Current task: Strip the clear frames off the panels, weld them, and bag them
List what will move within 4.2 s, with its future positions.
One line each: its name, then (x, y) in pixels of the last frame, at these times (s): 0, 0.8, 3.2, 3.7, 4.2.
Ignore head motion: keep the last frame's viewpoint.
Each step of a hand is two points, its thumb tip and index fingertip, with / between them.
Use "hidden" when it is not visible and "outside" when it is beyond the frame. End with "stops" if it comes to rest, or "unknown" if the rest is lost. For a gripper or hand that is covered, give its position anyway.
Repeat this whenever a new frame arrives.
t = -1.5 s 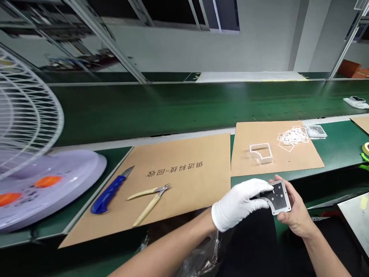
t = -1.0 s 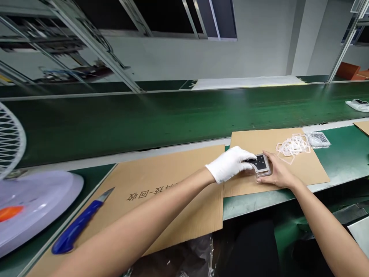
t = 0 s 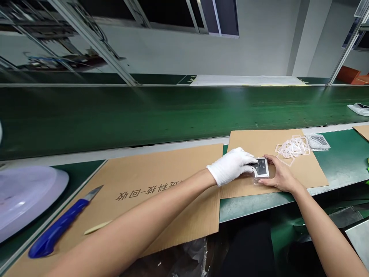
black notched panel with pale border: (260, 167) (260, 168) (266, 161) stops
left hand: (255, 167)/(255, 170) (253, 168)/(252, 171) outside outside outside
right hand: (259, 182)/(263, 156) (260, 182)/(263, 158) outside outside outside

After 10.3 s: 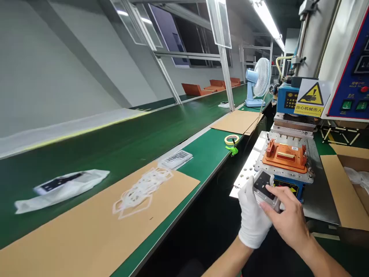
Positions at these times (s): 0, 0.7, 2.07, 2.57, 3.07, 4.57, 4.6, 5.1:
black notched panel with pale border: (265, 185) (283, 150) hidden hidden hidden hidden hidden hidden
clear notched plastic housing: (268, 199) (282, 156) hidden hidden hidden hidden hidden hidden
perforated metal plate: hidden hidden hidden (285, 154) (292, 153) (276, 142) stops
right hand: (266, 201)/(266, 186) (288, 157)/(284, 151) (296, 164)/(300, 157) (295, 165)/(299, 157) (296, 165)/(301, 155) (265, 148)/(269, 148) stops

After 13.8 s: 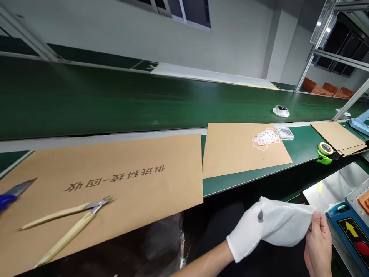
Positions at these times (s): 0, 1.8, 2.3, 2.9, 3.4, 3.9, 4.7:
thin translucent frame: hidden hidden hidden hidden (271, 129) (250, 130) (231, 153)

